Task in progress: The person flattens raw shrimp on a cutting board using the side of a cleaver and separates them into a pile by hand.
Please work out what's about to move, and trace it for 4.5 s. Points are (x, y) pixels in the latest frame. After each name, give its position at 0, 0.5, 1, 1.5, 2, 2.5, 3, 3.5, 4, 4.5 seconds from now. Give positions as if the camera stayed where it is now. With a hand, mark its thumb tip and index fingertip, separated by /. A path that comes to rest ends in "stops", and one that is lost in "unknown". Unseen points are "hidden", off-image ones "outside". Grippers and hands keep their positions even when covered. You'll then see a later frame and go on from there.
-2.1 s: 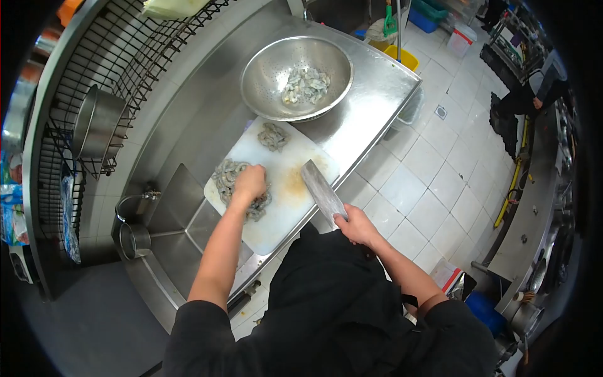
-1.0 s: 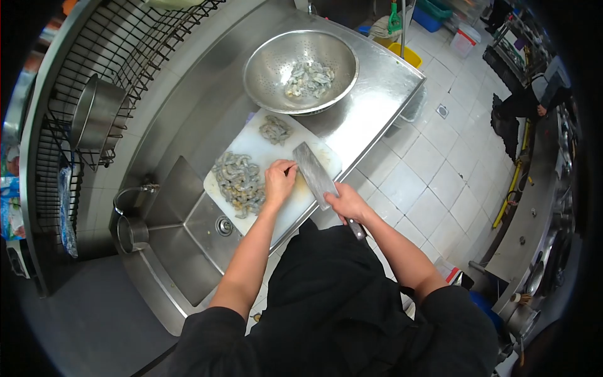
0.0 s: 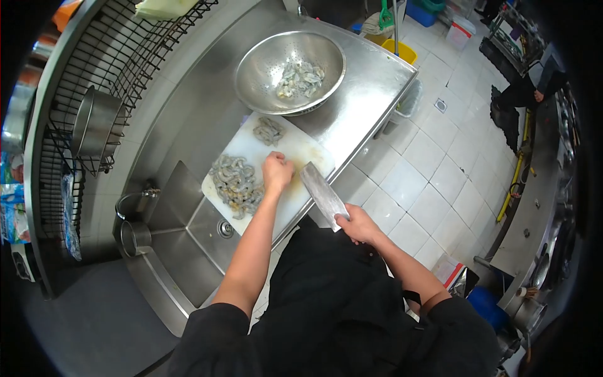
steel cleaver with dark handle: (327, 199) (319, 184) (327, 182) (322, 182) (314, 181) (312, 196) (325, 193) (320, 185) (308, 179) (308, 190)
raw gray shrimp: hidden hidden (262, 162) (286, 168) (284, 167) (285, 169) (261, 136) hidden hidden hidden
raw gray shrimp: hidden hidden hidden hidden hidden hidden hidden (260, 163) (280, 169) (282, 172)
left hand: (288, 158)/(280, 153) (235, 162)/(239, 157) (253, 165)/(256, 159) (287, 164)/(285, 162) (284, 163)/(284, 158) (282, 168)/(279, 164) (267, 136)/(261, 134) (260, 163)/(259, 156) (282, 164)/(282, 161) (281, 169)/(279, 166)
right hand: (336, 215)/(338, 216) (328, 201)/(335, 204) (335, 197)/(340, 200) (329, 193)/(331, 196) (322, 191)/(323, 193) (323, 210)/(326, 210) (335, 208)/(340, 209) (329, 201)/(334, 202) (315, 190)/(318, 192) (316, 203)/(321, 205)

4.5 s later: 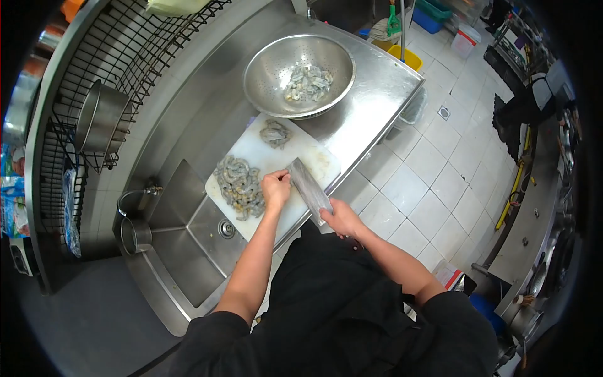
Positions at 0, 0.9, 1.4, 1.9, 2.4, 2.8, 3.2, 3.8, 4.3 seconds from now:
steel cleaver with dark handle: (314, 194) (328, 197) (328, 192) (329, 189) (328, 181) (325, 175) (320, 181) (331, 204) (329, 189)
raw gray shrimp: (287, 175) (271, 149) (271, 149) (271, 149) (271, 149) (271, 149) (271, 149) (271, 149) hidden
raw gray shrimp: hidden hidden (270, 168) (266, 164) (295, 167) (294, 166) (295, 170) (298, 167) (271, 149)
left hand: (286, 171)/(285, 168) (253, 172)/(254, 165) (276, 169)/(275, 167) (266, 171)/(263, 163) (297, 161)/(297, 158) (296, 159)/(297, 156) (296, 166)/(295, 163) (298, 164)/(290, 163) (232, 162)/(231, 160)
right hand: (321, 207)/(325, 209) (338, 212)/(341, 212) (337, 207)/(341, 209) (337, 205)/(341, 207) (332, 193)/(334, 196) (332, 183)/(332, 184) (326, 195)/(328, 196) (340, 221)/(341, 221) (337, 205)/(338, 207)

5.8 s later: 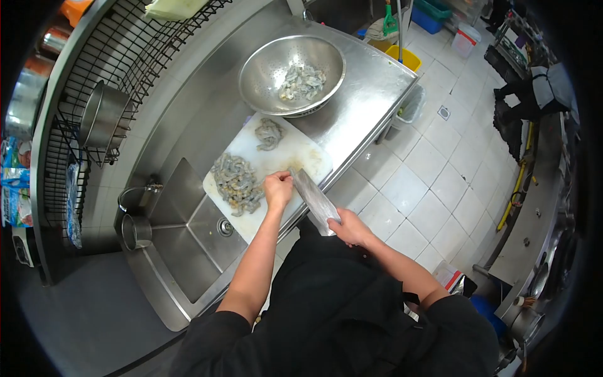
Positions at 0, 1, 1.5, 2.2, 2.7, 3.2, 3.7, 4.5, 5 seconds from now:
steel cleaver with dark handle: (318, 204) (315, 186) (306, 190) (313, 205) (316, 190) (310, 177) (306, 182) (317, 197) (308, 190)
raw gray shrimp: hidden hidden hidden hidden hidden (283, 168) (281, 171) (263, 147) hidden
left hand: (289, 173)/(286, 170) (285, 172)/(281, 166) (279, 168)/(277, 165) (277, 166)/(275, 165) (234, 161)/(233, 157) (284, 168)/(283, 162) (283, 167)/(282, 162) (267, 147)/(263, 144) (246, 165)/(246, 163)
right hand: (328, 218)/(332, 218) (321, 199)/(325, 202) (313, 200)/(316, 202) (323, 216)/(326, 218) (323, 204)/(329, 205) (316, 189)/(320, 192) (312, 194)/(315, 195) (326, 211)/(331, 213) (317, 203)/(324, 205)

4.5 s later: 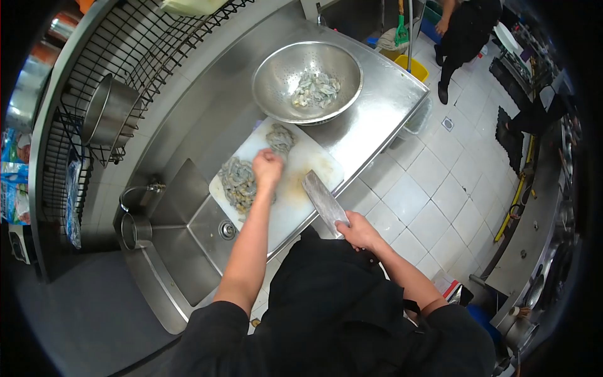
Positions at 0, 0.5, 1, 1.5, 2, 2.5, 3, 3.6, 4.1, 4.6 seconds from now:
steel cleaver with dark handle: (328, 206) (319, 199) (327, 193) (321, 187) (318, 188) (315, 206) (334, 199) (324, 195) (314, 201) (314, 209)
raw gray shrimp: hidden hidden (274, 167) (288, 177) (287, 174) (289, 172) (276, 146) hidden hidden hidden
left hand: (279, 153)/(274, 149) (256, 170)/(255, 168) (272, 168)/(273, 165) (289, 174)/(288, 170) (288, 168)/(288, 164) (287, 173)/(284, 169) (272, 146)/(271, 146) (285, 175)/(285, 169) (287, 173)/(286, 171) (285, 181)/(284, 177)
right hand: (337, 221)/(340, 223) (328, 213)/(334, 215) (334, 207)/(338, 208) (327, 198)/(329, 200) (325, 198)/(325, 197) (325, 218)/(329, 221) (340, 211)/(344, 213) (332, 209)/(335, 211) (319, 212)/(322, 213) (323, 222)/(327, 224)

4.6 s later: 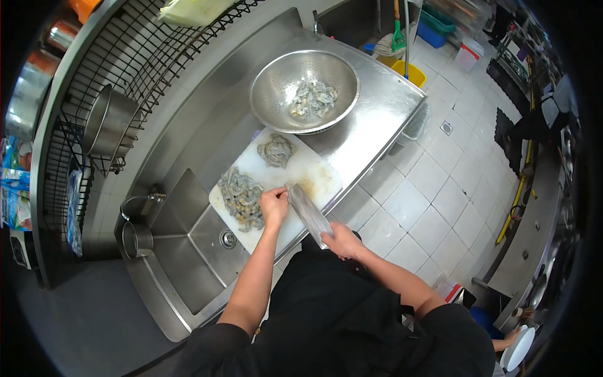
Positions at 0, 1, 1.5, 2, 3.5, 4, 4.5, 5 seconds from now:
steel cleaver with dark handle: (313, 218) (327, 208) (323, 194) (318, 202) (331, 204) (330, 202) (321, 194) (313, 195)
raw gray shrimp: hidden (280, 186) (296, 185) (295, 190) hidden hidden hidden hidden
left hand: (284, 190)/(283, 186) (273, 187)/(281, 183) (299, 180)/(298, 176) (296, 187)/(294, 183) (241, 174)/(240, 167) (285, 168)/(282, 164) (290, 181)/(289, 176) (288, 182)/(286, 180)
right hand: (322, 231)/(326, 232) (336, 224)/(338, 225) (329, 203)/(329, 204) (324, 214)/(323, 214) (342, 223)/(340, 224) (339, 223)/(337, 223) (326, 212)/(328, 219) (318, 206)/(322, 206)

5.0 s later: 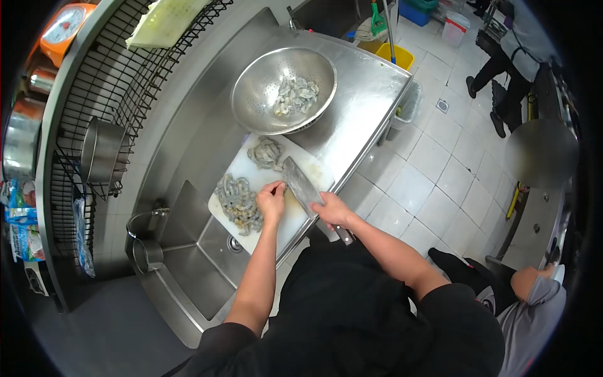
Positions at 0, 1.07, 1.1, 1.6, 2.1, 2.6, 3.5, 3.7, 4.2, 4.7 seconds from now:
steel cleaver with dark handle: (306, 192) (315, 224) (317, 224) (326, 216) (333, 219) (342, 243) (337, 261) (339, 237) (321, 202) (309, 193)
raw gray shrimp: (279, 188) (283, 187) (284, 186) (274, 165) (273, 154) hidden hidden hidden hidden hidden
left hand: (281, 182)/(278, 180) (279, 184)/(276, 183) (280, 183)/(275, 183) (276, 164)/(272, 163) (283, 153)/(273, 148) (268, 181)/(266, 181) (247, 211)/(247, 204) (250, 202)/(253, 195) (282, 198)/(282, 190) (289, 191)/(288, 187)
right hand: (311, 203)/(316, 201) (330, 233)/(334, 232) (331, 234)/(335, 233) (337, 228)/(339, 228) (342, 234)/(344, 231) (353, 257)/(350, 250) (345, 276)/(346, 268) (345, 251)/(348, 248) (324, 215)/(327, 215) (313, 206)/(319, 208)

